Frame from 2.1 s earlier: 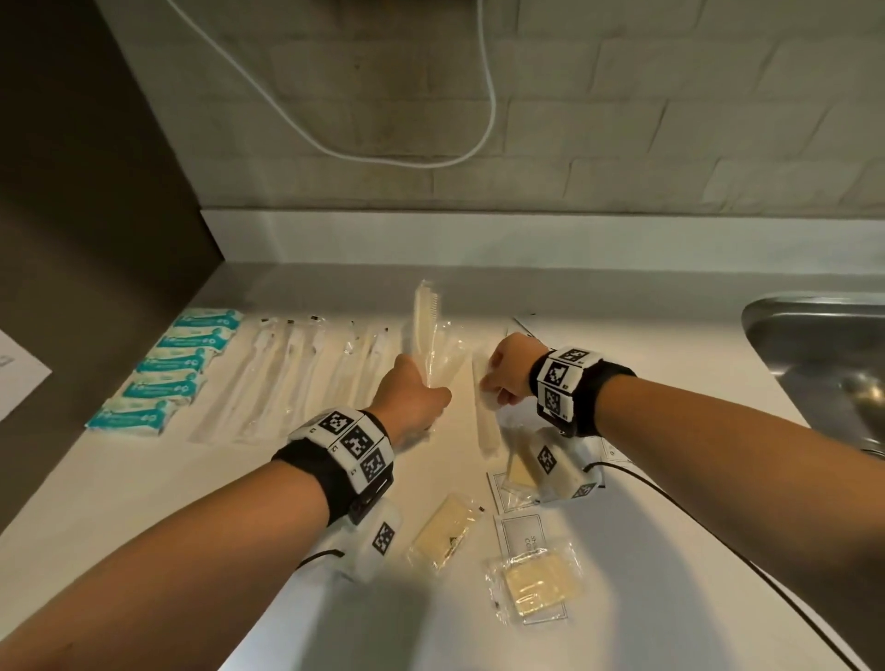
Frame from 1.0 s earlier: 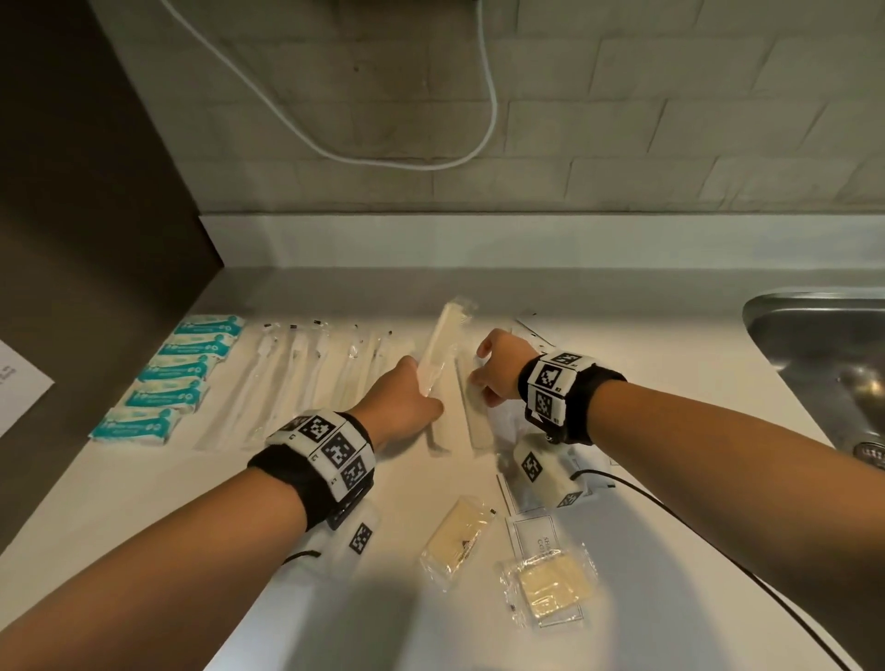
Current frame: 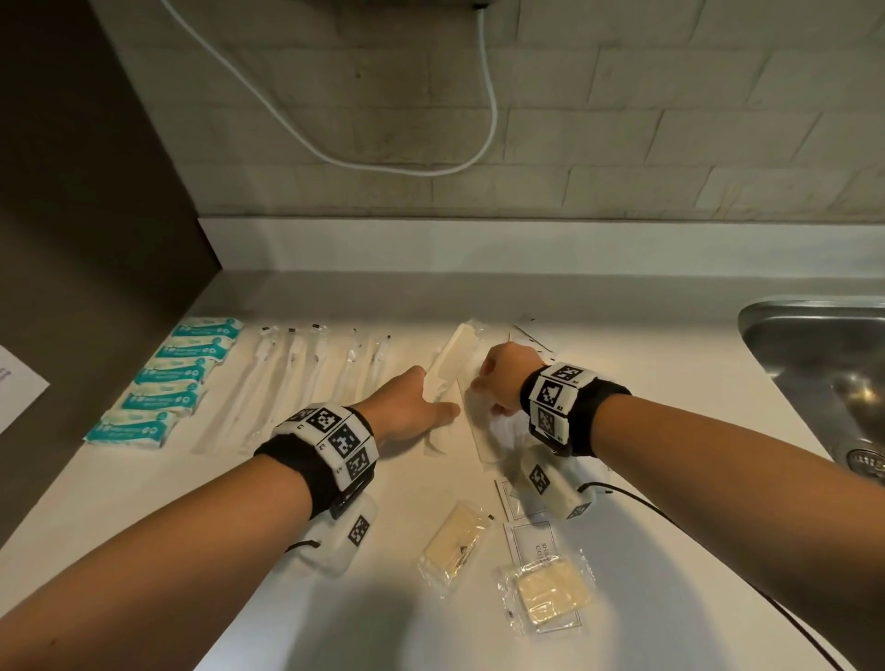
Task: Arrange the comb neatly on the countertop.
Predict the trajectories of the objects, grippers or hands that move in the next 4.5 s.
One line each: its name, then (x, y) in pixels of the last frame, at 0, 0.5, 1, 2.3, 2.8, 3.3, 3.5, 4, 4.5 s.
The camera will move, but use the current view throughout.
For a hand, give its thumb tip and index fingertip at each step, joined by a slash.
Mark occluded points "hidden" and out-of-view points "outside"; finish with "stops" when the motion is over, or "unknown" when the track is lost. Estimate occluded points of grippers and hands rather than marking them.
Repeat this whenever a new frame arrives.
cream comb in clear wrapper: (448, 362) (443, 357) (422, 369) (431, 408) (431, 408) (430, 405) stops
cream comb in clear wrapper: (480, 419) (462, 419) (456, 424) (465, 382) (472, 380) (469, 368) stops
left hand: (459, 405)/(433, 391) (451, 404)/(424, 382) (402, 375)/(397, 394) (427, 445)/(433, 403) (422, 434)/(435, 408) (412, 432)/(406, 407) stops
right hand: (475, 385)/(484, 384) (469, 393)/(465, 378) (423, 359)/(434, 372) (449, 453)/(456, 423) (466, 450)/(475, 424) (429, 447)/(442, 419) stops

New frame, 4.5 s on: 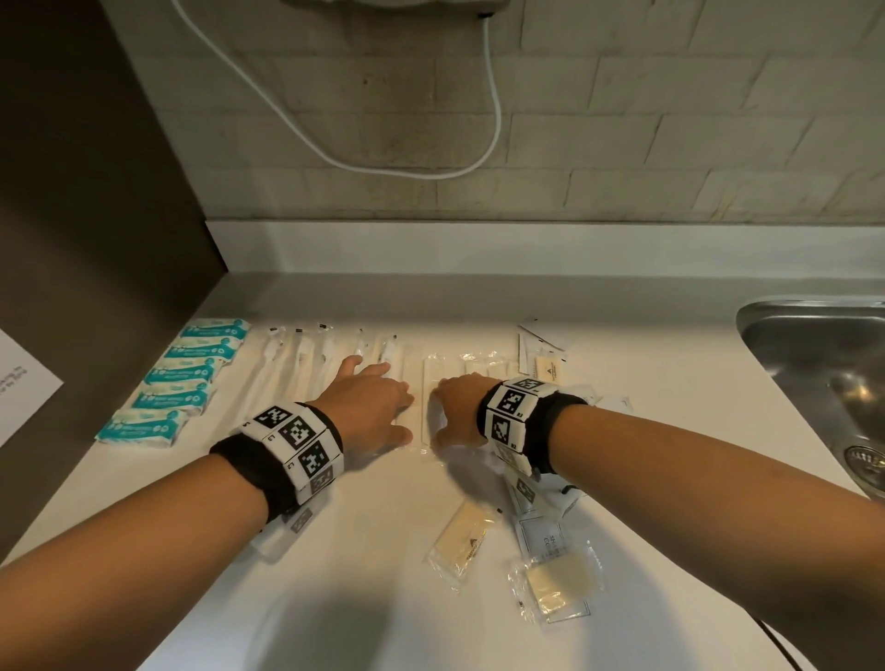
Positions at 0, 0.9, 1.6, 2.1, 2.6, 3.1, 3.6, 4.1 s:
cream comb in clear wrapper: (433, 398) (435, 382) (438, 371) stops
cream comb in clear wrapper: (474, 365) (480, 396) (464, 386) (460, 384) (458, 374) stops
cream comb in clear wrapper: (496, 367) hidden hidden (480, 376) (480, 395) stops
left hand: (416, 430)/(412, 399) (460, 421)/(451, 388) (474, 436)/(463, 389) (466, 435)/(459, 388) (480, 423)/(478, 373) (487, 432)/(484, 388) (487, 430)/(478, 390) (488, 431)/(478, 393)
right hand: (430, 444)/(444, 418) (485, 426)/(491, 397) (471, 427)/(480, 398) (477, 443)/(482, 412) (500, 417)/(504, 394) (493, 434)/(498, 399) (504, 437)/(498, 398) (504, 436)/(496, 399)

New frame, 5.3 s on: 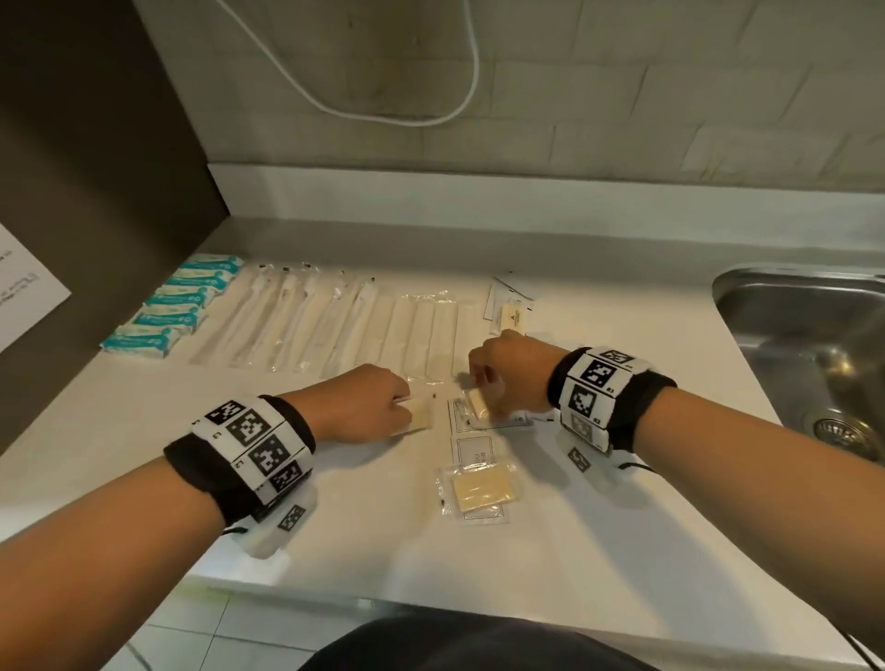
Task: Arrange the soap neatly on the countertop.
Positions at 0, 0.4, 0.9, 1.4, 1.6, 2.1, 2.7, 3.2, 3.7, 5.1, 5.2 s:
wrapped cream soap bar: (416, 412) (423, 372) (439, 365) (462, 354) (462, 337) (488, 297) (501, 293) (479, 290) (483, 299) (462, 308) (457, 306)
wrapped cream soap bar: (483, 487) (483, 487) (483, 487) (473, 483) (482, 439) (491, 293) (503, 290) hidden hidden hidden hidden
wrapped cream soap bar: (481, 401) (457, 366) (449, 361) (463, 354) (463, 335) hidden hidden hidden hidden hidden hidden
wrapped cream soap bar: hidden hidden hidden (498, 385) (498, 385) (496, 389) (511, 398) (490, 323) (492, 289) (464, 301) (461, 300)
left hand: (407, 416)/(391, 424) (429, 359)/(443, 351) (436, 366)/(447, 356) (446, 354)/(462, 319) (448, 336)/(463, 302) (475, 294)/(487, 262) (487, 292)/(497, 259) (465, 288)/(484, 260) (484, 277)/(488, 263) (454, 277)/(461, 262) (450, 275)/(456, 258)
right hand: (490, 407)/(477, 383) (462, 377)/(457, 346) (440, 385)/(475, 335) (479, 510)/(479, 465) (481, 466)/(483, 424) (508, 403)/(479, 372) (523, 408)/(501, 377) (505, 347)/(510, 315) (489, 327)/(511, 265) (514, 323)/(522, 322) (526, 307)/(537, 307)

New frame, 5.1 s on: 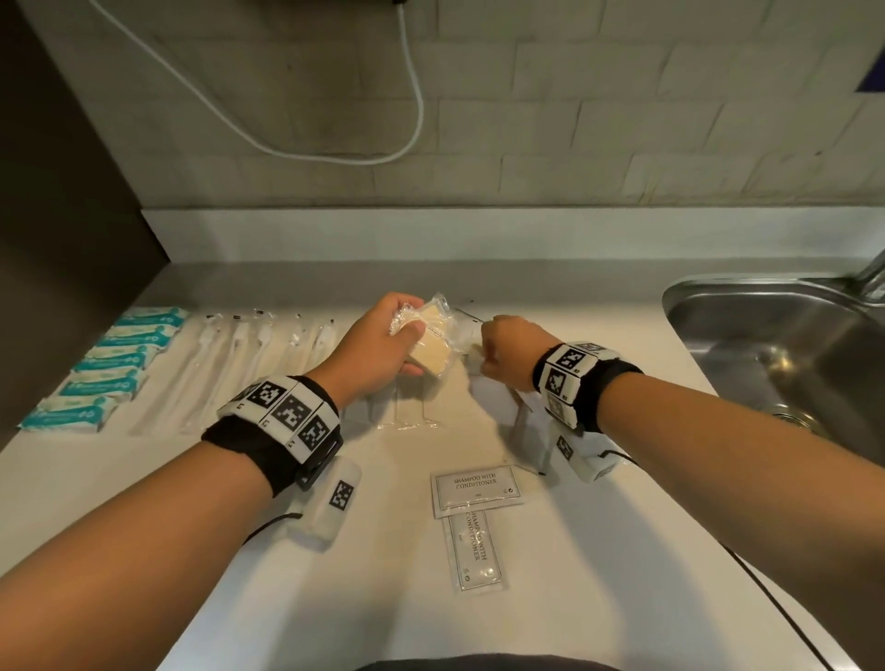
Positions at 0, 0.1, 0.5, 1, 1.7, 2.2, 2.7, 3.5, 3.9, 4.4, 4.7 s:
wrapped cream soap bar: (427, 347) (423, 346) (462, 361) (462, 419) (451, 450) (454, 450) (455, 453) (465, 337) (451, 291) (459, 302) (472, 327)
wrapped cream soap bar: (474, 354) (483, 356) (473, 355) (469, 401) hidden hidden hidden hidden hidden hidden hidden
white toothpaste sachet: (479, 330) (479, 330) (479, 330) (479, 330) (479, 330) (479, 330) (479, 330) hidden hidden (482, 355) (490, 409)
white toothpaste sachet: hidden hidden hidden hidden (463, 342) (463, 342) (463, 342) hidden hidden (482, 386) (490, 446)
plain white sachet: (530, 443) (530, 443) (530, 443) (530, 443) (530, 443) (530, 443) (530, 443) (530, 443) (530, 443) (530, 443) (552, 479)
left hand: (417, 319)/(423, 301) (413, 316)/(417, 298) (455, 340)/(469, 330) (468, 435)/(457, 396) (455, 472)/(450, 423) (456, 464)/(449, 423) (445, 468)/(444, 428) (455, 342)/(454, 330) (434, 290)/(436, 287) (442, 297)/(445, 296) (460, 320)/(460, 324)
right hand: (482, 357)/(489, 355) (492, 342)/(503, 341) (488, 359)/(496, 359) (474, 451)/(464, 364) (458, 471)/(456, 418) (463, 476)/(461, 425) (462, 465)/(471, 433) (481, 354)/(482, 330) (487, 314)/(484, 291) (493, 383)/(477, 360) (505, 434)/(485, 414)

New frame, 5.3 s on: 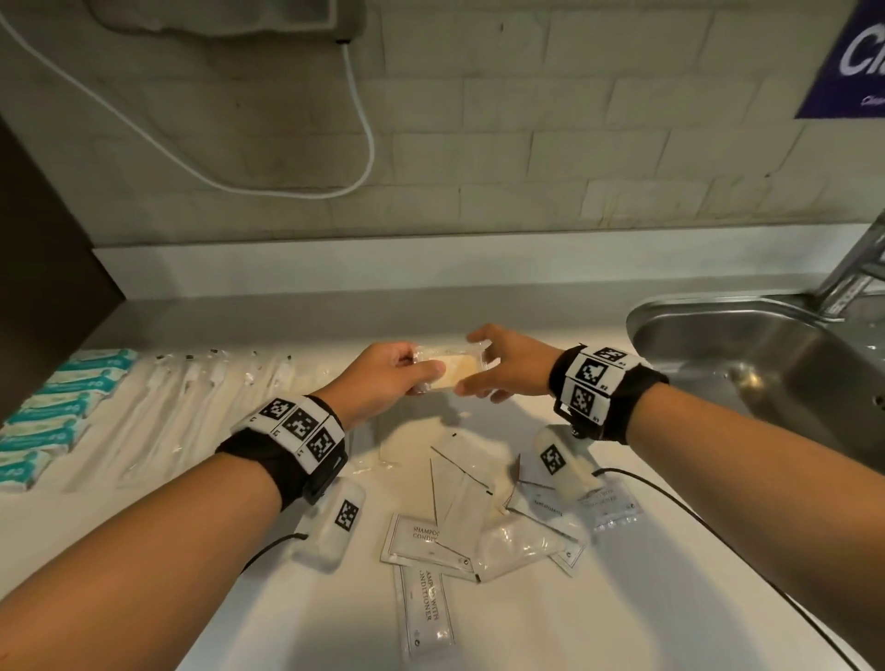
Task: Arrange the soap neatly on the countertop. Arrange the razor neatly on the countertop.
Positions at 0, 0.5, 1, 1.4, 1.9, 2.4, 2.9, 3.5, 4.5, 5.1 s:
white toothpaste sachet: (466, 459) (466, 459) (466, 459) (466, 459) (466, 459) (466, 459) (488, 450) (458, 456) (419, 424) (453, 472)
white toothpaste sachet: (536, 473) (536, 473) (536, 473) (536, 473) (536, 473) (536, 473) (533, 469) (512, 435) (421, 444) hidden
white toothpaste sachet: (545, 509) (545, 509) (545, 509) (545, 509) (545, 509) (545, 509) (545, 509) (545, 509) (524, 466) (519, 483)
left hand: (443, 367)/(439, 364) (450, 351)/(441, 364) (447, 353)/(440, 350) (459, 372)/(447, 331) (445, 378)/(447, 335) (464, 447)/(484, 421) (468, 447)/(466, 460) (447, 436)/(467, 424) (429, 388)/(433, 372) (457, 443)/(451, 414)
right hand: (458, 391)/(468, 341) (466, 384)/(473, 337) (467, 378)/(470, 342) (467, 378)/(470, 341) (471, 380)/(471, 343) (532, 455)/(531, 429) (532, 491)/(548, 463) (525, 423)/(504, 418) (533, 484)/(529, 476) (539, 512)/(531, 474)

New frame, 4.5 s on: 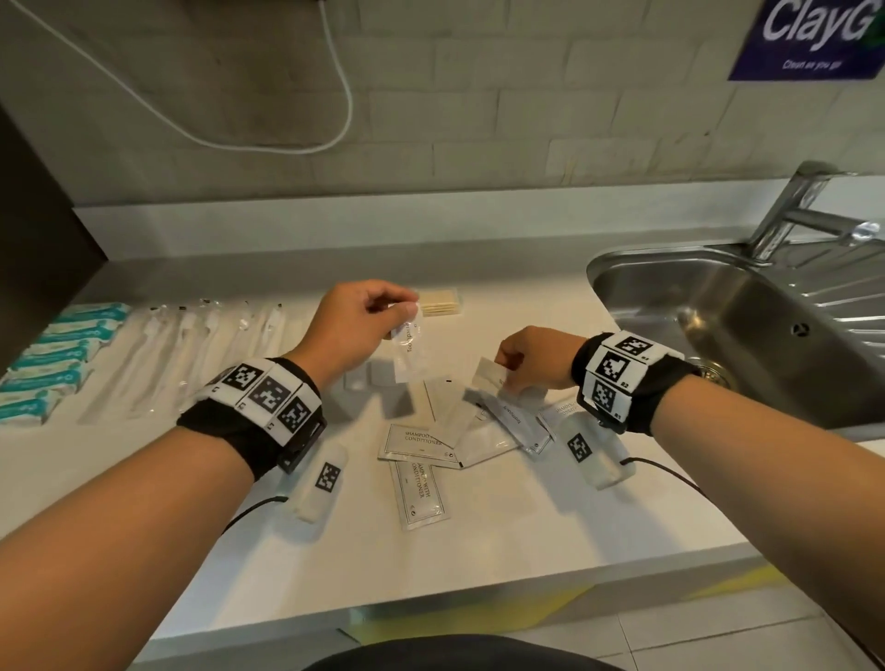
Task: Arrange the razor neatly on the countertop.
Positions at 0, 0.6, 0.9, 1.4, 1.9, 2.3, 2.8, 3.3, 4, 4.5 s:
white toothpaste sachet: (407, 342) (437, 383) (411, 365) (394, 386) (385, 395) (383, 360) (377, 352) (374, 355) (382, 357) (394, 345)
white toothpaste sachet: (498, 380) (494, 400) (481, 394) (424, 369) (395, 386) (390, 352) (386, 342) (381, 348) hidden hidden
white toothpaste sachet: (444, 398) (444, 398) (444, 398) (444, 398) (444, 398) (440, 402) (440, 387) (436, 390) (411, 341) (413, 330)
left hand: (414, 307)/(417, 294) (440, 355)/(434, 332) (421, 350)/(420, 337) (416, 310)/(437, 344) (397, 364)/(416, 347) (383, 338)/(398, 321) (370, 332)/(386, 308) (372, 339)/(388, 322) (397, 329)/(409, 310) (398, 300)/(431, 316)
right hand: (505, 388)/(501, 380) (511, 413)/(504, 387) (500, 390)/(493, 384) (432, 366)/(420, 353) (398, 377)/(397, 356) (466, 423)/(441, 414) (446, 403)/(423, 389) (450, 387)/(451, 373) (427, 361)/(433, 334) (426, 349)/(439, 329)

